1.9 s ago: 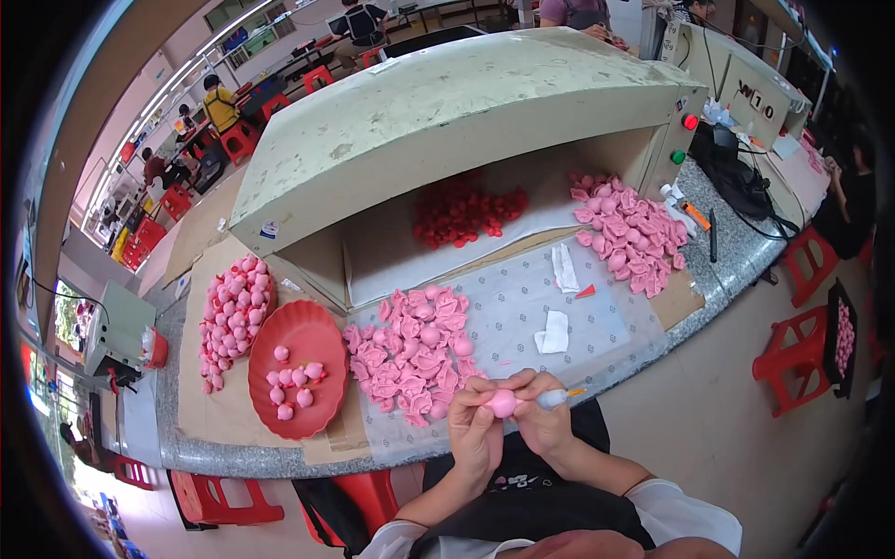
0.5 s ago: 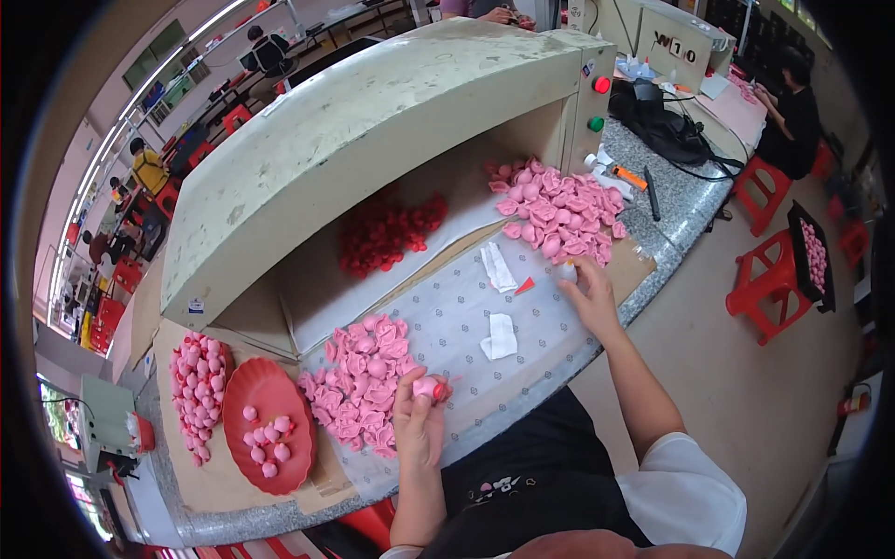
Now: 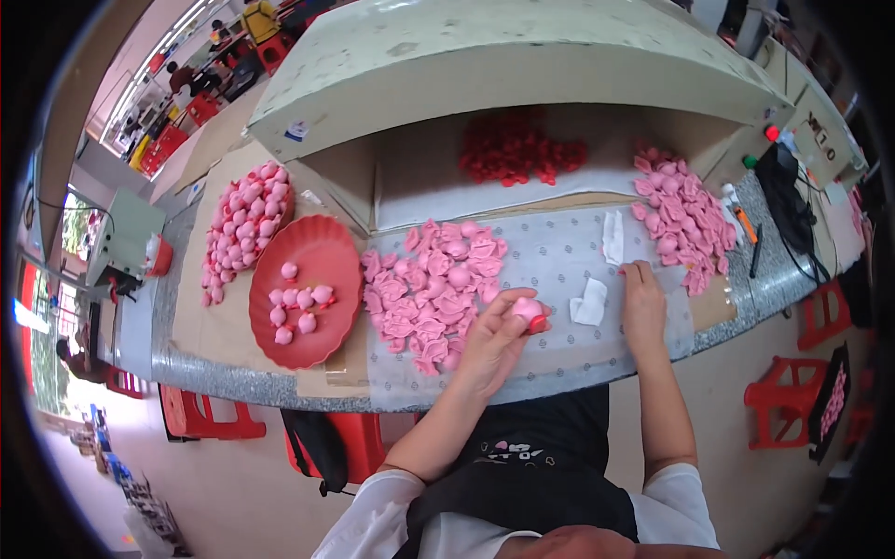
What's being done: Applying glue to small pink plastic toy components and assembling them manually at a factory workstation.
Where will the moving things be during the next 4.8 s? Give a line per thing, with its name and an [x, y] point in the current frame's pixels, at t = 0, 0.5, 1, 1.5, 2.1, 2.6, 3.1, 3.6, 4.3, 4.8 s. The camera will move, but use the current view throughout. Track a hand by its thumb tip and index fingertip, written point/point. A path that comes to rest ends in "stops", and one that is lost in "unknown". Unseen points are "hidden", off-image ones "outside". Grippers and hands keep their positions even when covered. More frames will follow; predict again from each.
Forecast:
small red triangular scraper: [606, 285] [580, 299] [545, 317] [549, 326] [538, 320] [529, 330] [549, 310] [540, 310] hidden hidden
right hand: [633, 282]/[629, 271] [589, 314]/[591, 303] [557, 324]/[560, 314] [556, 329]/[560, 319] [551, 332]/[553, 324] [547, 332]/[550, 324] [560, 325]/[563, 318] [556, 323]/[560, 314] [545, 327]/[545, 320] [552, 319]/[553, 312]

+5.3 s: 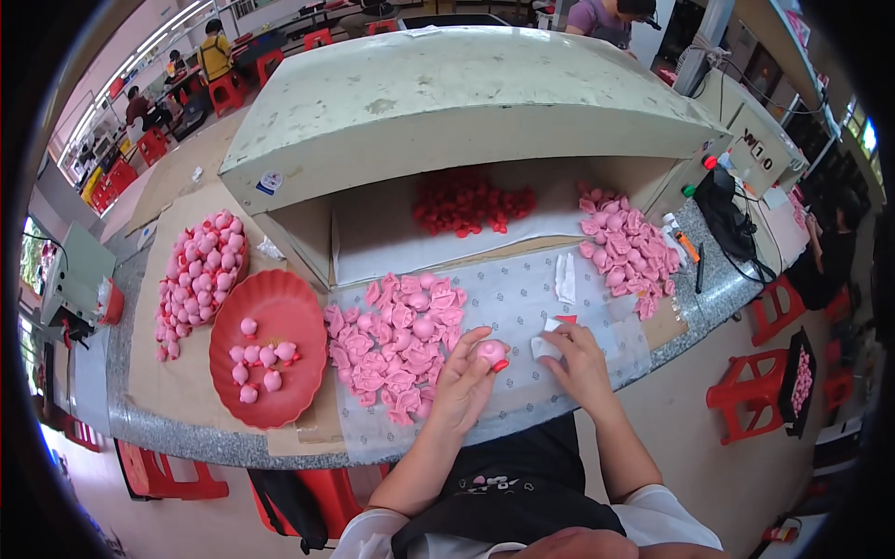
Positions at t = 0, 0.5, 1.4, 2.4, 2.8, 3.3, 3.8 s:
round pink toy with red feet: [491, 354] [508, 359] [514, 358] [504, 351] stops
crumpled white tissue: [547, 341] [515, 349] [504, 292] stops
left hand: [483, 358]/[489, 334] [496, 357]/[498, 343] [501, 359]/[518, 346] [501, 353]/[506, 336] [506, 358]/[504, 340] stops
right hand: [559, 349]/[557, 332] [511, 352]/[508, 341] [524, 354]/[515, 345] [525, 351]/[527, 344] stops

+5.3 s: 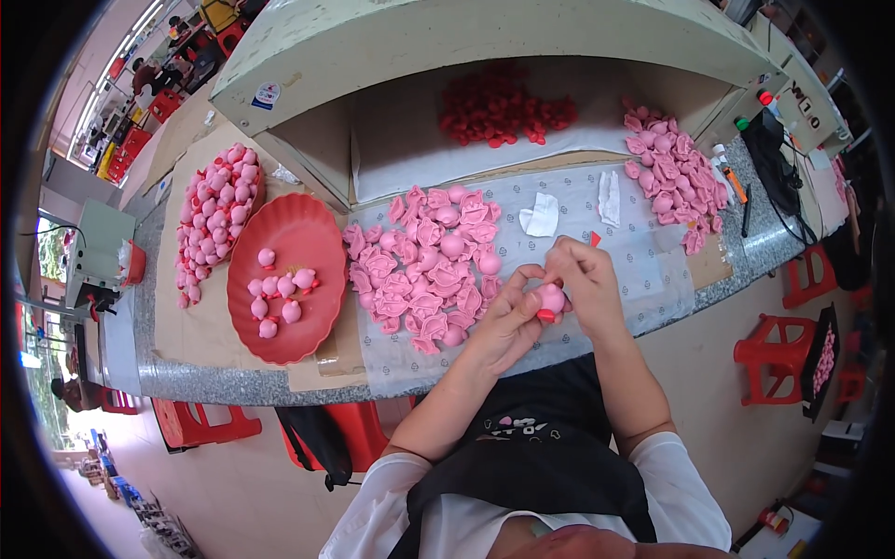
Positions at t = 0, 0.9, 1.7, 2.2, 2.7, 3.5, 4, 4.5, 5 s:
round pink toy with red feet: [550, 300] [552, 304] [495, 337] [276, 261] [285, 257] stops
translucent glue bottle with orange nozzle: [671, 238] [671, 238] [671, 238] [671, 238] [671, 238] [624, 204] [555, 141] [606, 305] [586, 317]
pink plastic half shell: hidden hidden hidden hidden hidden [464, 207] [521, 340] [529, 306] [533, 313]
red plastic toy feet piece: hidden hidden hidden hidden hidden hidden hidden [563, 294] [550, 309]
left hand: [531, 290]/[545, 269] [542, 298]/[546, 268] [503, 318]/[510, 317] [284, 259]/[283, 249] [291, 254]/[284, 243] [477, 216]/[477, 202] [513, 333]/[512, 314] [531, 311]/[530, 294] [531, 320]/[527, 303]
right hand: [548, 270]/[552, 275] [553, 287]/[553, 286] [624, 260]/[617, 276] [640, 280]/[633, 294] [703, 266]/[712, 251] [612, 208]/[618, 196] [552, 147]/[555, 130] [570, 300]/[567, 276] [548, 320]/[556, 298]

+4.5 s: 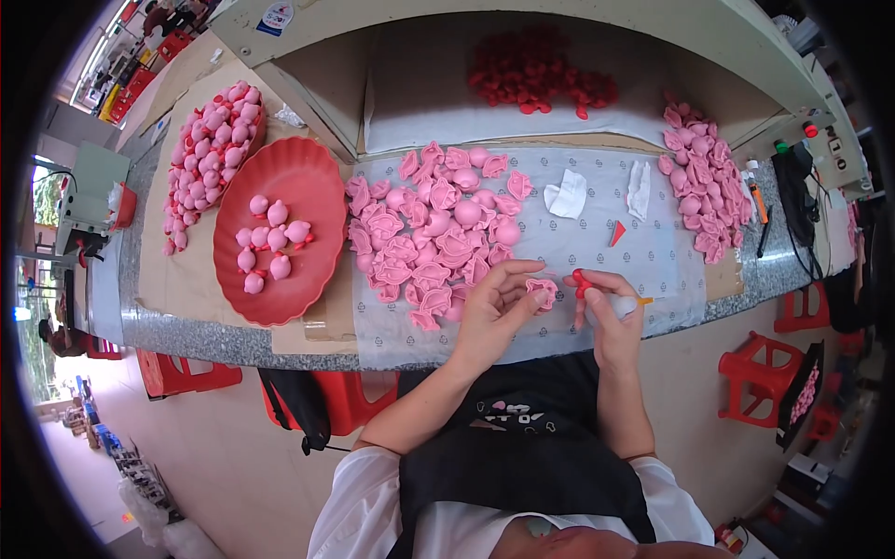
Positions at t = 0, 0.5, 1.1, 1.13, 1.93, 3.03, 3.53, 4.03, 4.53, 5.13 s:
translucent glue bottle with orange nozzle: [625, 305] [601, 314] [600, 321] [600, 321] [587, 334] [612, 317] [662, 342] [615, 377] stops
pink plastic half shell: [541, 292] [546, 300] [557, 310] [557, 310] hidden [538, 299] [554, 315] [555, 318] stops
red plastic toy feet piece: [579, 284] [564, 298] [570, 310] [570, 310] [559, 325] [538, 320] [547, 334] stops
left hand: [543, 297]/[544, 279] [542, 308]/[540, 289] [545, 314]/[551, 299] [547, 312]/[552, 297] [556, 310]/[536, 313] [514, 313]/[538, 275] [527, 318]/[560, 291] [528, 321]/[562, 297] stops
right hand: [586, 292]/[586, 264] [561, 310]/[572, 287] [555, 324]/[563, 300] [557, 323]/[563, 299] [545, 333]/[552, 318] [598, 331]/[609, 294] [659, 366]/[683, 325] [579, 396]/[632, 368] stops

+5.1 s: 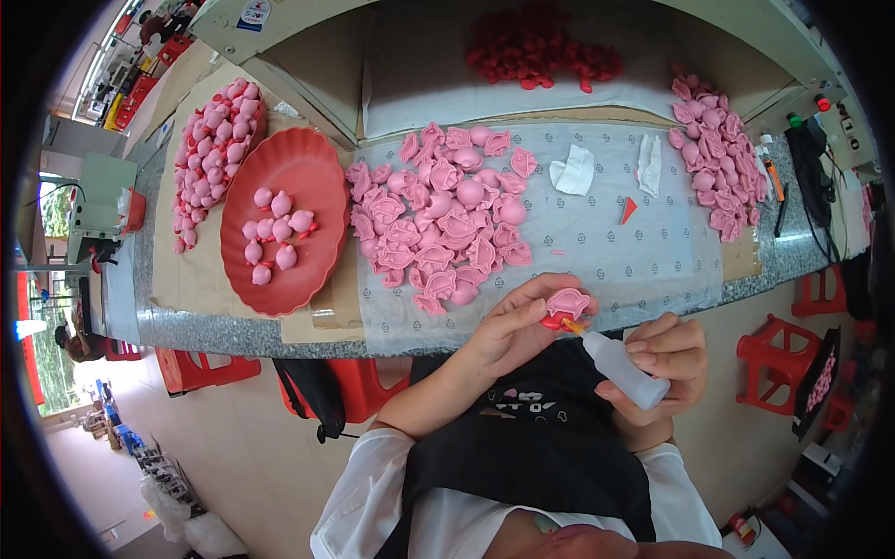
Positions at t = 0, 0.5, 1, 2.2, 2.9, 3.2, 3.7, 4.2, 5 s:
translucent glue bottle with orange nozzle: [624, 368] [623, 369] [625, 368] [625, 362] [638, 353] [646, 343] [645, 343] [639, 346] [627, 360]
left hand: [539, 304]/[574, 281] [542, 307]/[574, 282] [543, 310]/[575, 284] [546, 316]/[574, 284] [543, 314]/[569, 275] [544, 314]/[569, 276] [543, 313]/[567, 272] [542, 313]/[562, 270] [540, 308]/[560, 262]
right hand: [586, 389]/[641, 360] [583, 388]/[641, 361] [580, 388]/[641, 358] [583, 375]/[640, 356] [601, 364]/[652, 348] [614, 354]/[662, 335] [614, 357]/[662, 335] [603, 357]/[653, 340] [585, 370]/[641, 353]

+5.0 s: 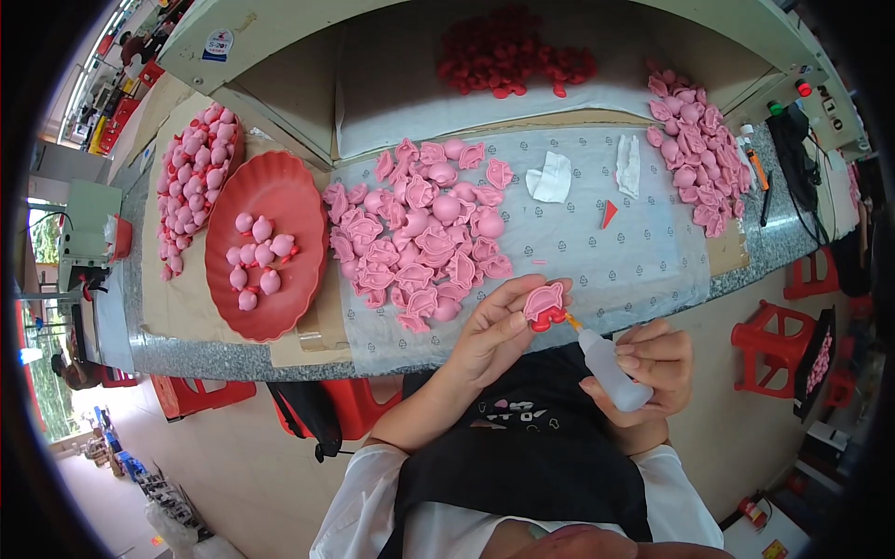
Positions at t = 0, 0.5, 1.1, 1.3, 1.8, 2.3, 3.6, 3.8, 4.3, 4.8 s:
translucent glue bottle with orange nozzle: [613, 369] [625, 364] [633, 365] [630, 362] [631, 361] [631, 360] [612, 372] [614, 373] [604, 376] [605, 376]
right hand: [570, 381]/[625, 362] [587, 383]/[640, 355] [595, 384]/[652, 355] [592, 381]/[648, 352] [591, 380]/[649, 352] [590, 380]/[647, 351] [574, 393]/[629, 362] [575, 398]/[630, 364] [568, 401]/[621, 369] [568, 399]/[623, 367]

